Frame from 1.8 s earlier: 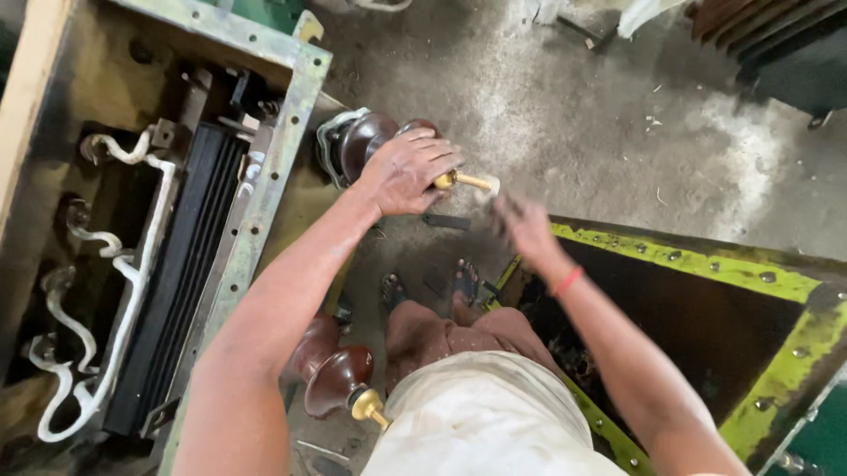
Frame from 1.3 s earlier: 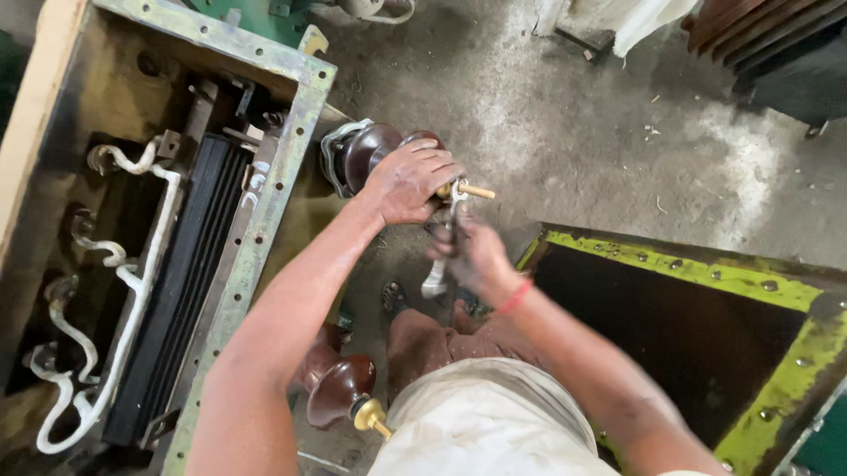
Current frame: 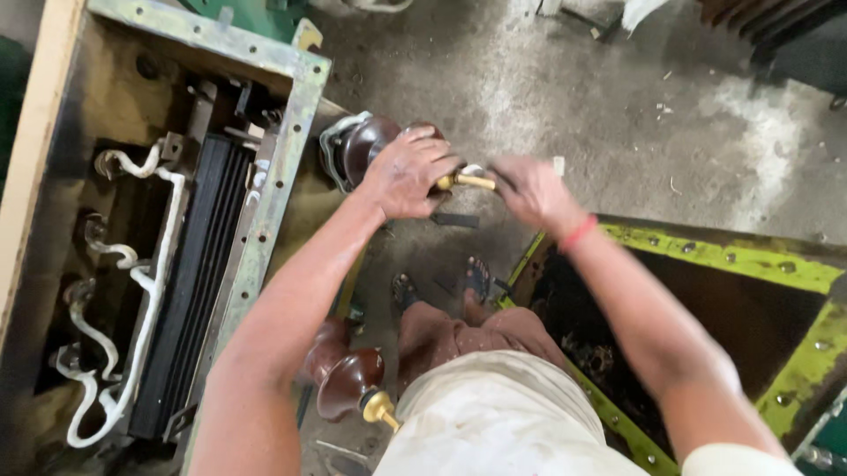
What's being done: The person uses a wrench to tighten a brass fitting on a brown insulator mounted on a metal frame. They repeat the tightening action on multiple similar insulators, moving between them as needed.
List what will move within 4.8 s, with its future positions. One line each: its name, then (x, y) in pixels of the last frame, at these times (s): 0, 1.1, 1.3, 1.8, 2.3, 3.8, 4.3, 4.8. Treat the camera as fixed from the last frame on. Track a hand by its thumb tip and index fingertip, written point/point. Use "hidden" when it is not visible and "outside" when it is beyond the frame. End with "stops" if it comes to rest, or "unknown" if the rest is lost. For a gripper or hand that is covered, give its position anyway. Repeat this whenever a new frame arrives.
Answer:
silver open-ended wrench: (513, 169) (497, 132) (499, 150) (511, 191) (454, 225) (511, 202) (497, 128) (442, 229)
right hand: (484, 175)/(491, 172) (471, 174)/(492, 158) (454, 173)/(467, 168) (486, 173)/(494, 175) (458, 177)/(444, 179) (486, 174)/(485, 196) (470, 169)/(490, 148) (457, 194)/(445, 217)

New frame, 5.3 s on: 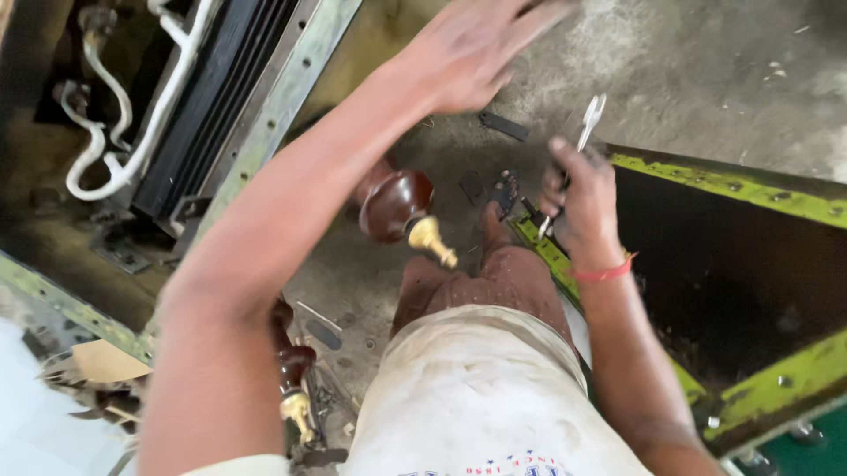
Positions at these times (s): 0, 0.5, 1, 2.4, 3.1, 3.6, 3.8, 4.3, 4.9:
silver open-ended wrench: (572, 165) (468, 244) (493, 223) (459, 269) (480, 229) (468, 260) (470, 266) (466, 270) (475, 243)
brass threaded fitting with nut: (431, 241) (431, 241) (440, 227) (414, 255) (436, 231) (433, 236) (425, 241) (421, 244) (428, 236)
right hand: (556, 148)/(557, 163) (439, 246)/(458, 225) (454, 226)/(465, 217) (428, 250)/(456, 240) (459, 215)/(477, 222) (449, 226)/(455, 214) (446, 242)/(456, 228) (431, 234)/(463, 237) (452, 213)/(464, 233)

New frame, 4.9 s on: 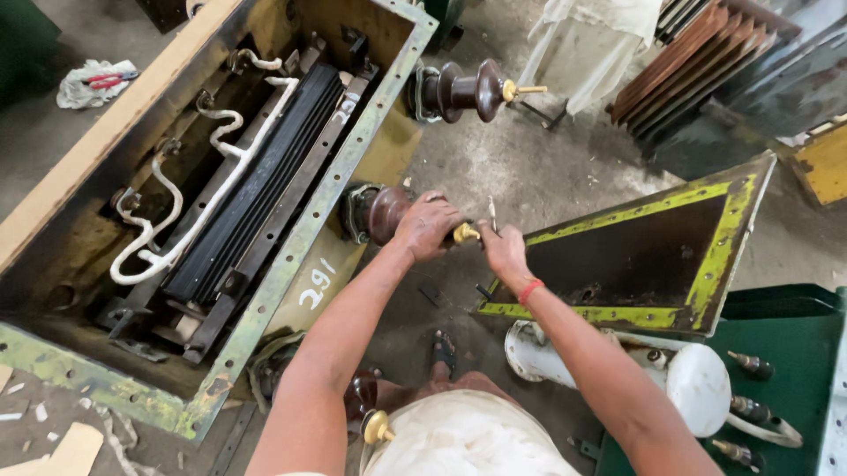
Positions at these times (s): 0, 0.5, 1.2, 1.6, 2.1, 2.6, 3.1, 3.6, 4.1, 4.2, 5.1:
silver open-ended wrench: (496, 235) (496, 249) (489, 249) (488, 242) (492, 241) (502, 251) (493, 249) (503, 250) (508, 253) (506, 249) (508, 245)
right hand: (477, 216)/(485, 234) (477, 222)/(482, 242) (469, 227)/(479, 239) (467, 221)/(476, 233) (467, 222)/(476, 239) (467, 228)/(475, 230) (465, 225)/(477, 242) (471, 236)/(475, 227) stops

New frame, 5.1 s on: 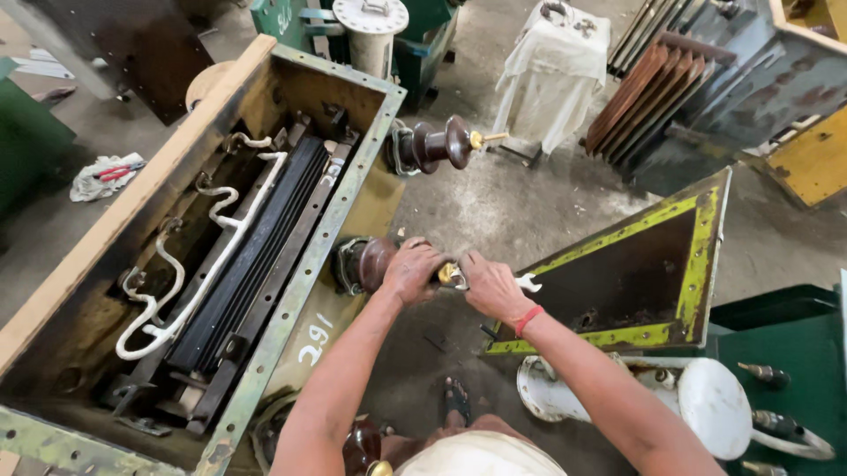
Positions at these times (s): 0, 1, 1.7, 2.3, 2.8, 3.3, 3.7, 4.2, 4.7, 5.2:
silver open-ended wrench: (495, 280) (493, 284) (470, 304) (500, 355) (473, 301) (444, 343) (442, 376) (442, 376) (452, 396) (462, 372)
brass threaded fitting with nut: (451, 274) (451, 274) (447, 275) (453, 282) (452, 286) (457, 277) (396, 311) stops
left hand: (436, 285)/(451, 259) (438, 283)/(452, 259) (444, 293)/(449, 263) (449, 293)/(446, 269) (448, 296)/(446, 269) (448, 298)/(444, 273) (448, 293)/(438, 272) unknown
right hand: (460, 276)/(462, 262) (456, 270)/(461, 267) (447, 257)/(458, 278) (487, 315)/(485, 314) (472, 284)/(468, 275) (436, 363)/(444, 327) (488, 326)/(495, 327) (463, 429)/(466, 430) (445, 392)/(449, 402) (459, 370)/(455, 377)

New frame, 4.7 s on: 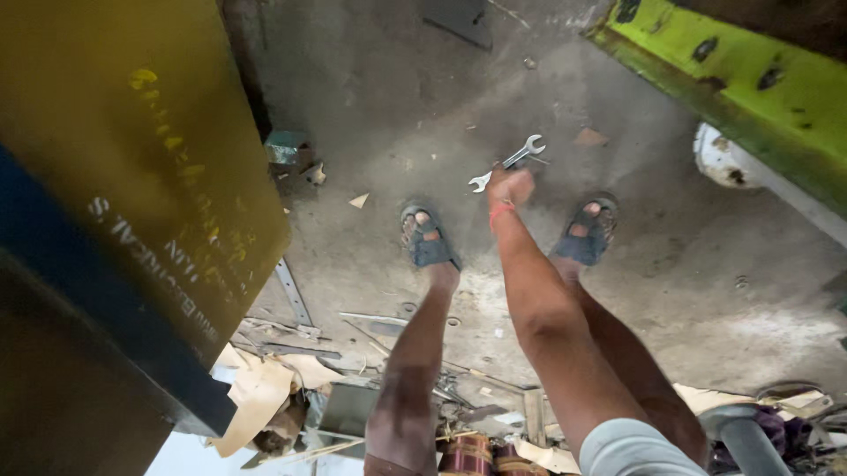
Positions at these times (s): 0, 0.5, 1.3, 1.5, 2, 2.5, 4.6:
silver open-ended wrench: (507, 164) (500, 238) hidden hidden hidden hidden hidden
right hand: (492, 141)/(504, 157) (495, 217)/(488, 220) unknown

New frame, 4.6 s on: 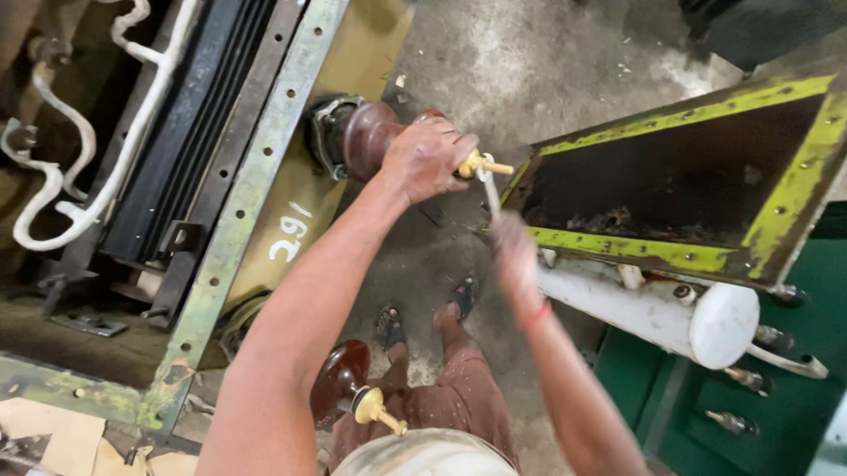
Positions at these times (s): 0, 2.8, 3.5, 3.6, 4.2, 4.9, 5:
silver open-ended wrench: (495, 209) (477, 215) (470, 217) (453, 203) (467, 217) (454, 208) (430, 142)
left hand: (466, 185)/(459, 155) (456, 180)/(465, 147) (459, 180)/(464, 150) (465, 167)/(467, 147) (457, 176)/(464, 147) (462, 169)/(463, 148) (460, 165)/(463, 146)
right hand: (492, 215)/(499, 190) (465, 245)/(475, 234) (457, 261)/(473, 237) (427, 244)/(440, 215) (442, 265)/(470, 230) (427, 241)/(441, 211) (414, 168)/(438, 137)

